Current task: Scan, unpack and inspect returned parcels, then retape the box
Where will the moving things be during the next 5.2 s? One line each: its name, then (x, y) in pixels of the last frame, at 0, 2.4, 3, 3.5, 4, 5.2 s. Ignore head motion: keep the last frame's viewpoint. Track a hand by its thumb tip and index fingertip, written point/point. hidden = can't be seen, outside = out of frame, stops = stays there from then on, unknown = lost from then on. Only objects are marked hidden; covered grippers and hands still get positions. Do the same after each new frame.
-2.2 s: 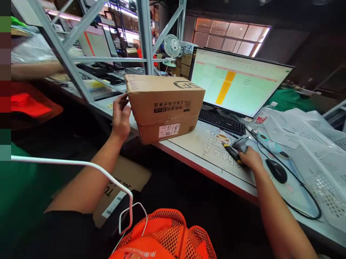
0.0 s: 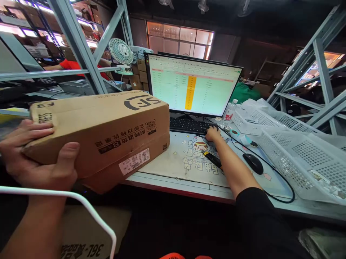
brown SF Express cardboard box: hidden hidden (117, 163) (123, 170) (139, 148) (125, 161)
yellow and black utility knife: (212, 158) (204, 149) (204, 142) (203, 138) (193, 136) (40, 109)
right hand: (203, 135)/(204, 130) (197, 141)/(197, 146) unknown

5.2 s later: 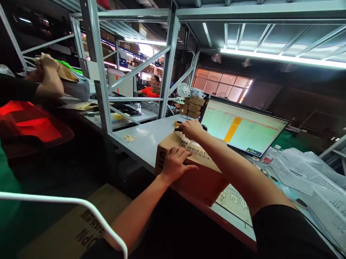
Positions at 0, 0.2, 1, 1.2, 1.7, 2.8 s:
brown SF Express cardboard box: (192, 165) (194, 164) (194, 163) (194, 162) (196, 164) (177, 201)
yellow and black utility knife: (180, 127) (187, 134) (248, 198) (260, 208) stops
left hand: (197, 164)/(190, 154) (198, 165)/(191, 154) (199, 140)/(193, 139) (200, 141)/(192, 141) (201, 128)/(192, 131) (156, 184)/(163, 149)
right hand: (184, 130)/(182, 129) (192, 136)/(190, 136) (242, 196)/(243, 195) (243, 182)/(240, 178) unknown

